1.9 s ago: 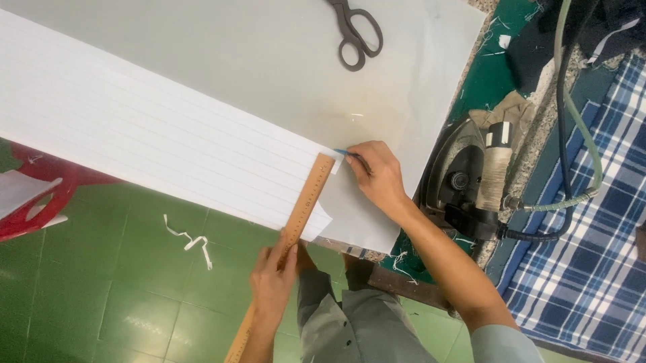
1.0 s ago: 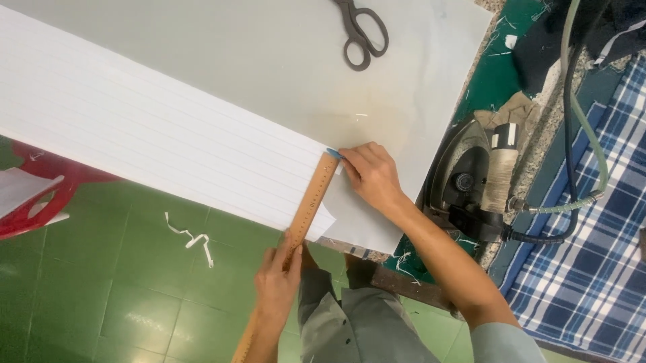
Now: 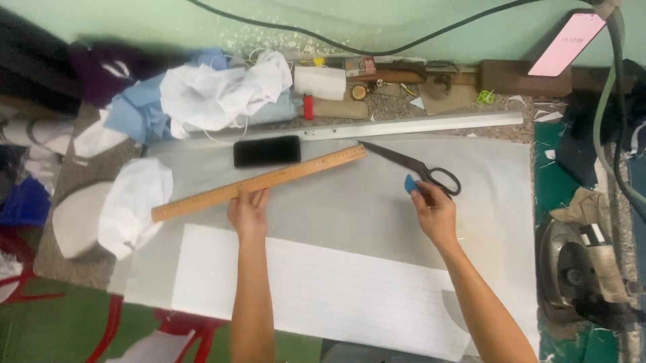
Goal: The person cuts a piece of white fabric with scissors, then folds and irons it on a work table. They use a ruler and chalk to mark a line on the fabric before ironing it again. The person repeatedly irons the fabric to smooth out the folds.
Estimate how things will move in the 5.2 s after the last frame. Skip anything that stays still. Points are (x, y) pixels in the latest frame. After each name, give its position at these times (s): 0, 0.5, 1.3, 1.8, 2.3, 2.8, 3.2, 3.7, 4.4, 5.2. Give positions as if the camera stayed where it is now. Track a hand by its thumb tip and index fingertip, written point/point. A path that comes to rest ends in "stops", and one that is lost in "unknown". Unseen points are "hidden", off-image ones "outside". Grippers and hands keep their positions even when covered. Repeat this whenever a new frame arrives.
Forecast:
wooden ruler: (259, 183) (299, 129) (311, 130) (311, 130) (311, 130) (311, 130) (311, 130) (311, 130) (311, 130) hidden
blue tailor's chalk: (410, 184) (342, 177) stops
flat white striped fabric panel: (318, 287) (318, 287) (315, 287) (310, 288) (294, 293) (306, 284) (312, 280) (307, 286) (297, 285) (297, 285)
steam iron: (577, 274) (577, 274) (577, 274) (577, 274) (577, 274) (577, 274) (577, 274) (577, 274) (538, 263) (473, 250)
left hand: (239, 185)/(245, 185) (282, 123)/(282, 128) (241, 273)/(227, 260) (208, 297)/(188, 278) (230, 298)/(202, 281) (433, 307)/(409, 277) (436, 310)/(431, 293) (439, 303)/(431, 277) (446, 308)/(431, 278) (449, 309)/(437, 280)
right hand: (414, 194)/(418, 185) (349, 180)/(348, 174) (398, 207)/(407, 191) (359, 344)/(367, 318) (409, 336)/(416, 322) (471, 285)/(469, 280) (450, 277)/(448, 273) (450, 289)/(447, 288) (547, 261)/(557, 239) (468, 244)/(472, 225)

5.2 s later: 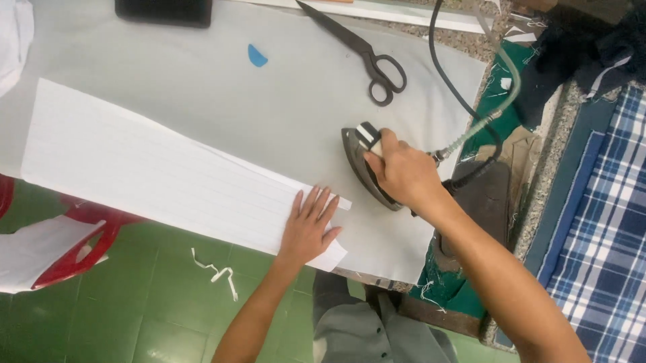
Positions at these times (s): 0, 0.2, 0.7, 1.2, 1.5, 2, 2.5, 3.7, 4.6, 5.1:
steam iron: (382, 169) (401, 194) (413, 212) (408, 217) (403, 216) (400, 216) (402, 216) (393, 209) (364, 195) (365, 194)
left hand: (342, 227)/(339, 197) (345, 229)/(342, 199) (350, 232)/(343, 198) (351, 229)/(344, 196) (351, 229)/(344, 196) (351, 230)/(344, 195) (352, 229)/(344, 195) (316, 210)/(304, 178) (290, 199)/(276, 168) (280, 196)/(270, 165)
right hand: (368, 156)/(384, 138) (387, 195)/(396, 168) (400, 217)/(415, 195) (394, 228)/(404, 202) (389, 226)/(399, 201) (385, 224)/(393, 200) (385, 224)/(394, 201) (373, 217)/(381, 195) (340, 202)/(346, 181) (338, 204)/(346, 181)

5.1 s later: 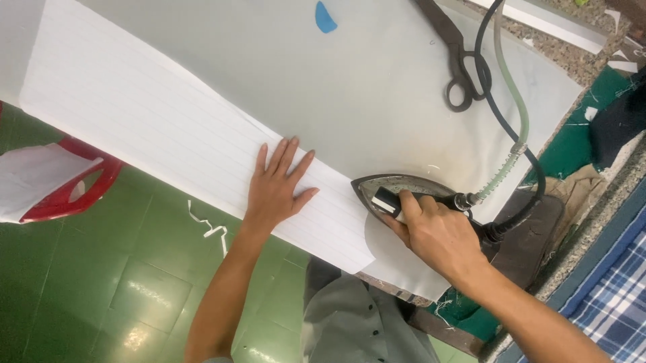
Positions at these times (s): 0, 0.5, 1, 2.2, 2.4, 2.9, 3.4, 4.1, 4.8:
steam iron: (410, 205) (396, 198) (383, 191) (374, 185) (351, 175) (333, 169) (340, 170) (415, 209) (344, 168)
left hand: (318, 188)/(315, 153) (319, 187)/(314, 152) (308, 178)/(300, 142) (281, 163)/(276, 127) (281, 161)/(275, 126) (279, 161)/(268, 122) (276, 159)/(256, 117) (280, 159)/(281, 130) (280, 159)/(277, 127)
right hand: (391, 218)/(404, 195) (378, 207)/(392, 186) (363, 204)/(366, 174) (354, 196)/(370, 170) (329, 183)/(346, 161) (318, 195)/(318, 152) (319, 186)/(321, 141) (405, 216)/(417, 206) (328, 173)/(340, 164)

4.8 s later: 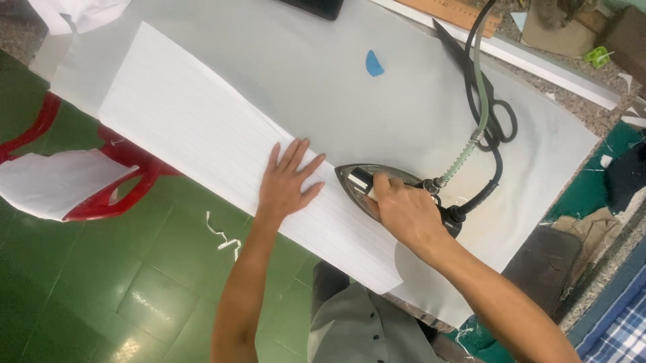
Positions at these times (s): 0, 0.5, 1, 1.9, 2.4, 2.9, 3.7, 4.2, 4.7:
steam iron: (389, 196) (380, 187) (381, 188) (347, 165) (342, 160) (340, 159) (301, 130) (300, 130) (296, 127)
left hand: (325, 182)/(326, 154) (295, 160)/(296, 133) (285, 155)/(286, 127) (284, 155)/(286, 126) (257, 135)/(255, 102) (256, 133)/(256, 100) (254, 130)/(252, 98) (230, 114)/(226, 79) (230, 112)/(227, 80)
right hand: (373, 199)/(385, 191) (357, 193)/(370, 170) (356, 195)/(371, 173) (323, 169)/(338, 153) (318, 166)/(334, 150) (316, 165)/(332, 149) (271, 130)/(292, 116) stops

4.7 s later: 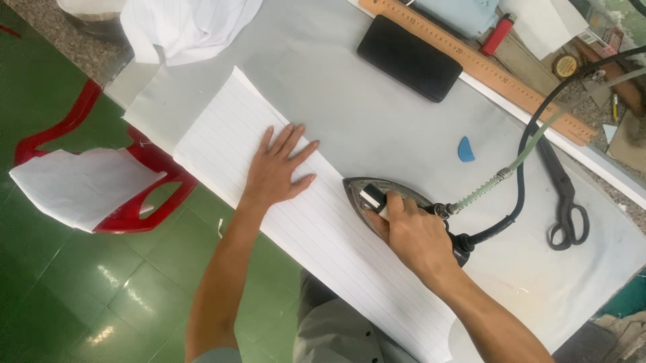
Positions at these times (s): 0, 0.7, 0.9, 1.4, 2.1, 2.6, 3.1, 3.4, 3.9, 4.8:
steam iron: (395, 212) (369, 185) (369, 185) (366, 180) (351, 166) (351, 166) (351, 166) (351, 166) (351, 166) (345, 162)
black rectangular weight block: (409, 58) (409, 58) (409, 58) (409, 58) (409, 58) (398, 48) (463, 280) (462, 299) (428, 257) (440, 251)
crumpled white cloth: (189, 24) (189, 24) (189, 24) (189, 24) (189, 24) (189, 24) (189, 24) (189, 24) (189, 24) outside
left hand: (315, 174)/(320, 143) (296, 157)/(298, 125) (289, 149)/(291, 118) (285, 146)/(291, 118) (284, 144)/(289, 114) (286, 142)/(290, 115) (285, 146)/(289, 118) (284, 145)/(289, 117) (287, 142)/(292, 116) outside
right hand: (375, 214)/(393, 199) (346, 183)/(366, 175) (346, 185)/(367, 173) (340, 178)/(362, 170) (324, 90)/(342, 94) (393, 80)/(409, 45) (456, 313)/(492, 265) (455, 325)/(479, 294) (415, 276)/(432, 245) (355, 203)/(354, 175)

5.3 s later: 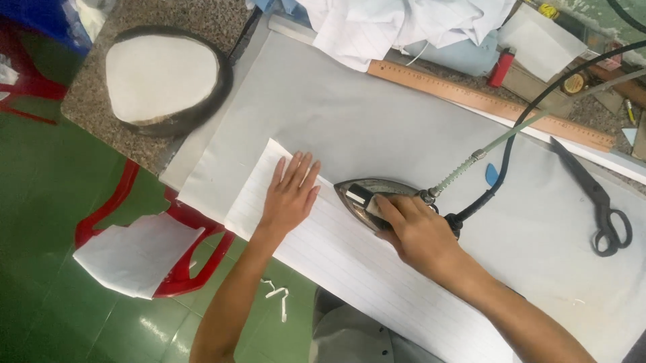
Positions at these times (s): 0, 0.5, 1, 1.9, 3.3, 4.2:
steam iron: (389, 208) (408, 224) (413, 226) (401, 215) (375, 201) (366, 193)
left hand: (320, 187)/(321, 164) (306, 191)/(309, 166) (345, 205)/(349, 179) (330, 203)/(334, 176) (306, 186)/(308, 160) (298, 181)/(297, 154)
right hand: (381, 231)/(378, 201) (386, 230)/(396, 208) (395, 235)/(402, 211) (388, 226)/(390, 200) (355, 204)/(366, 186) (338, 194)/(356, 178)

